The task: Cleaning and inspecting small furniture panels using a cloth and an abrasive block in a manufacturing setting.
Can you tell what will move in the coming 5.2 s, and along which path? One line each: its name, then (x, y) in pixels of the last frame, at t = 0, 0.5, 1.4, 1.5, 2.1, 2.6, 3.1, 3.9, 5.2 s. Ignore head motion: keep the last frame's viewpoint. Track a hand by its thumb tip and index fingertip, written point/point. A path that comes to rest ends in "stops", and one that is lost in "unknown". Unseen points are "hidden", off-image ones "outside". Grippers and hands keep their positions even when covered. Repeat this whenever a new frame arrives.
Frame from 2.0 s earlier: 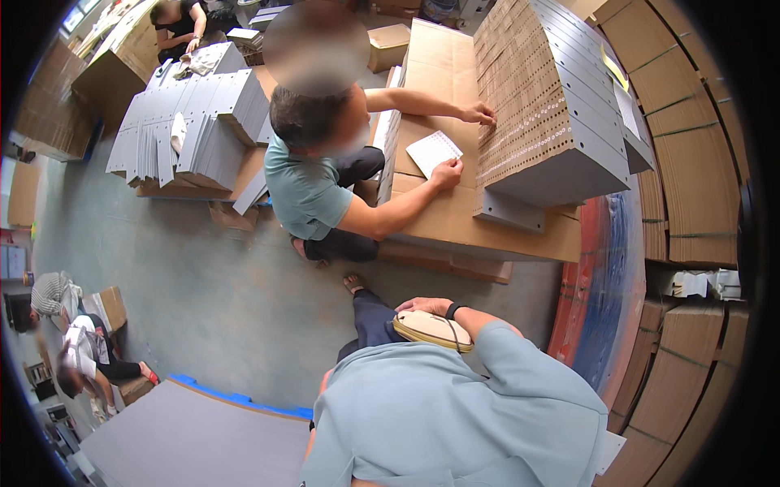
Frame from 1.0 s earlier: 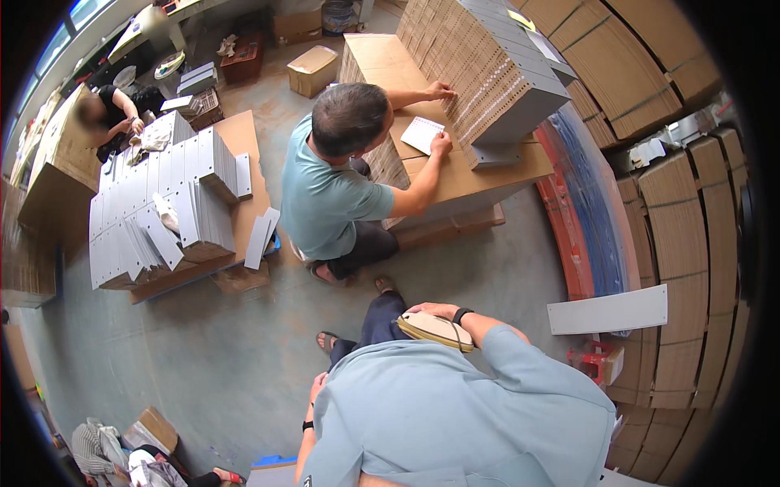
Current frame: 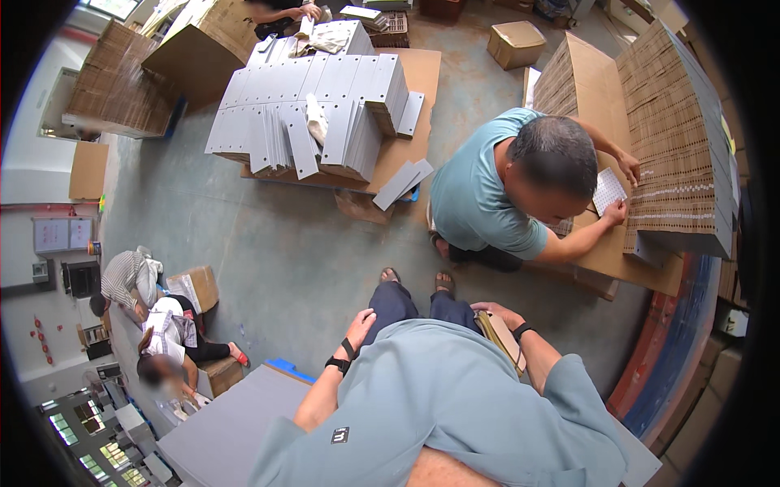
left hand: (374, 315)/(372, 310) (343, 265)/(344, 264) (301, 216)/(307, 213) (302, 219)/(308, 215) (318, 217)/(322, 216) (340, 156)/(339, 160) (374, 97)/(375, 107) (418, 67)/(421, 73) (442, 69)/(444, 76)
right hand: (475, 315)/(468, 310) (435, 272)/(436, 268) (425, 170)/(431, 182) (446, 175)/(440, 187) (445, 149)/(448, 160) (474, 139)/(473, 147) (512, 117)/(510, 125) (540, 72)/(539, 80) (540, 64)/(538, 70)

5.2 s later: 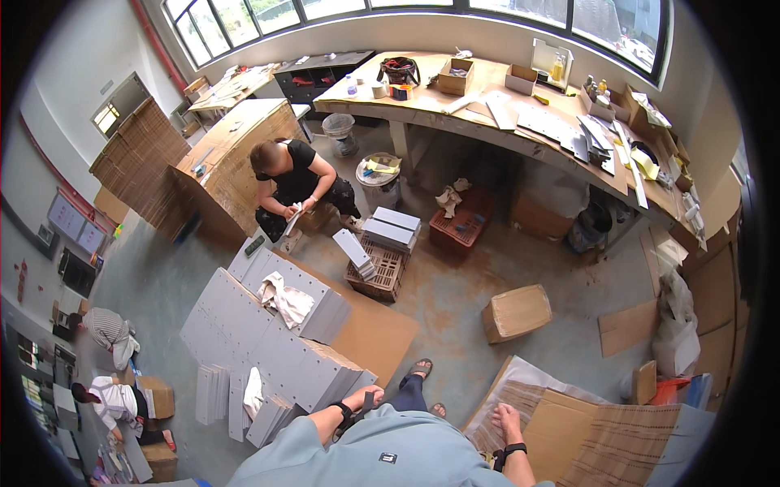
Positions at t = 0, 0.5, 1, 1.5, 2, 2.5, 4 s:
right hand: (500, 407)/(497, 407) (487, 439)/(483, 439) (486, 425)/(481, 428) (486, 427)/(483, 429) (485, 429)/(481, 432) (505, 366)/(504, 370) outside

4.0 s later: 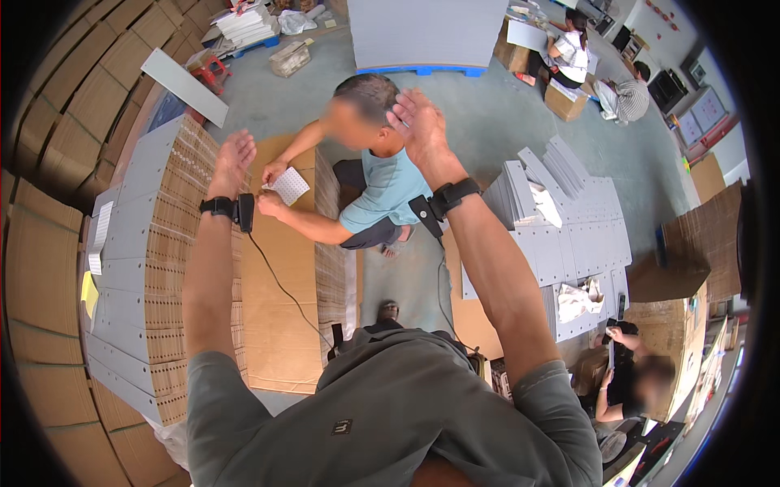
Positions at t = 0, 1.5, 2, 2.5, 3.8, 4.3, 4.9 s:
left hand: (236, 131)/(246, 130) (252, 79)/(258, 84) (365, 75)/(369, 90) (265, 110)/(277, 121) (396, 335)/(397, 340) (373, 338)/(374, 344) (375, 379)/(368, 370)
right hand: (415, 88)/(402, 92) (387, 17)/(388, 18) (454, 98)/(451, 98) (371, 65)/(371, 63) (461, 284)/(461, 283) (438, 308)/(438, 308) (445, 395)/(443, 395)

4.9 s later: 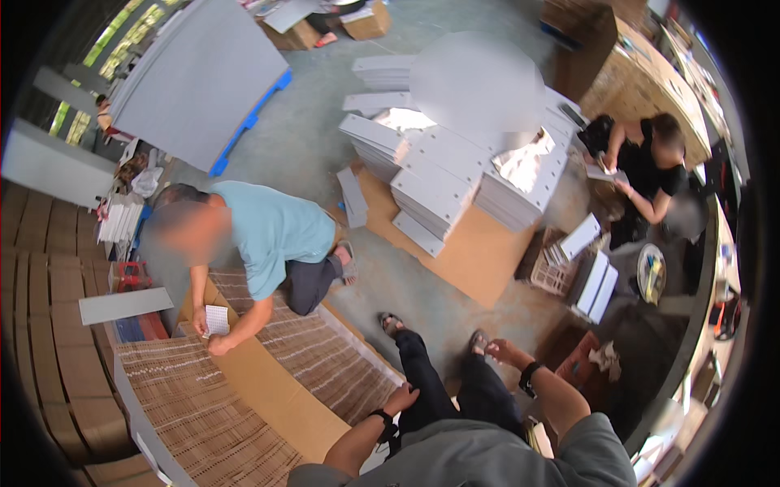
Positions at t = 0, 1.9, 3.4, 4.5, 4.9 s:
cream wiping cloth: (603, 357) (603, 357) (604, 351) (545, 314) (562, 322)
small taped cardboard box: hidden (462, 408) (498, 373) stops
left hand: (420, 390)/(411, 387) (451, 398)/(436, 405) (515, 331)/(513, 325) (544, 322)/(545, 313) (553, 344)/(557, 331)
right hand: (486, 353)/(487, 352) (481, 439)/(477, 432) (603, 354)/(609, 358) (559, 354)/(557, 325) (572, 319)/(571, 308)

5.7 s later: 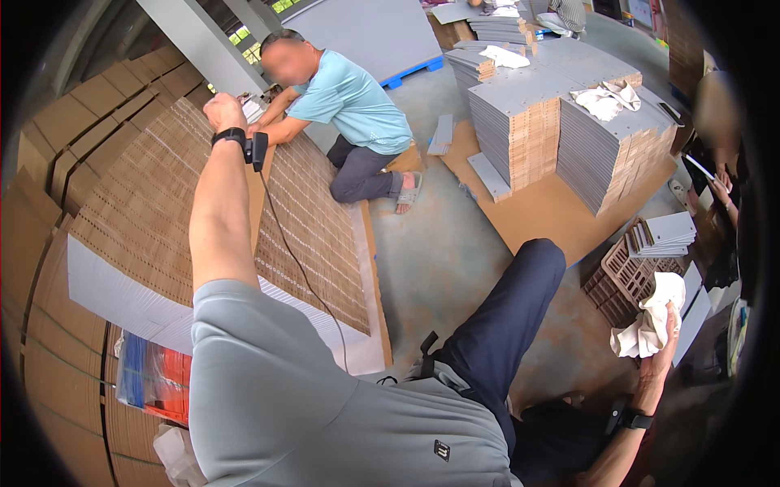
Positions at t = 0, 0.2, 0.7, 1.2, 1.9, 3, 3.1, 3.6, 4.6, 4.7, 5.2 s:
cream wiping cloth: (650, 319) (644, 297) (578, 50) (691, 116) (691, 393) (617, 290) (604, 287) (669, 279) (538, 376) (568, 362) (558, 301)
small grey panel with two holes: (690, 286) (690, 286) (690, 286) (690, 286) (668, 291) (641, 280) (628, 272) (619, 306) (591, 232) (589, 231) (617, 268)
left hand: (221, 94)/(231, 98) (192, 39)/(203, 37) outside outside (644, 311)/(634, 287) (610, 293)/(616, 285) (605, 285)/(614, 283) (574, 322)/(598, 310) (571, 217)/(593, 242) (576, 226)/(585, 242) (588, 299)/(605, 266)
right hand: (672, 309)/(665, 297) (665, 291)/(657, 278) (661, 88)/(647, 68) unknown

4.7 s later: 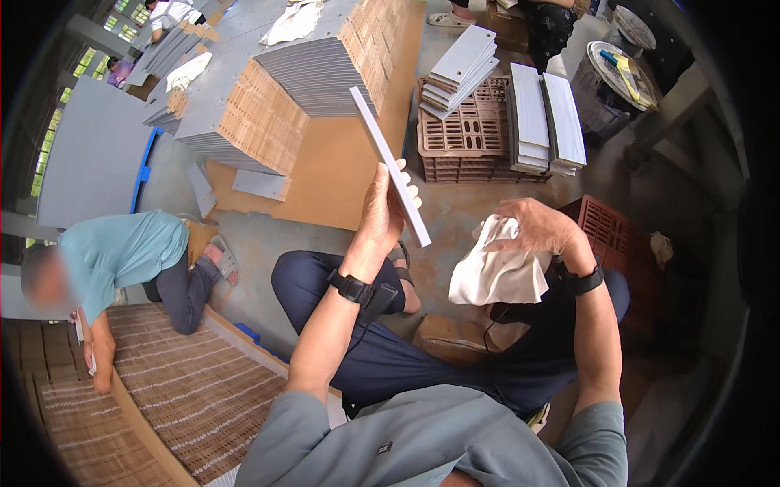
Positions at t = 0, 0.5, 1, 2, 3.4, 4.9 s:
cream wiping cloth: (497, 268) (433, 242) (488, 126) (514, 115) (500, 134) (422, 267)
small grey panel with two holes: (390, 166) (458, 178) (485, 222) (492, 222) (482, 228) (436, 193)
left hand: (377, 165)/(404, 163) (457, 223)/(444, 174) (458, 228)/(467, 207) (462, 233)/(468, 212) (460, 233)/(461, 212) (393, 178)/(443, 179)
right hand: (493, 252)/(497, 221) (454, 236)/(439, 195) (511, 134)/(523, 113) (537, 116)/(552, 102) (497, 156)/(522, 107) (448, 274)/(429, 269)

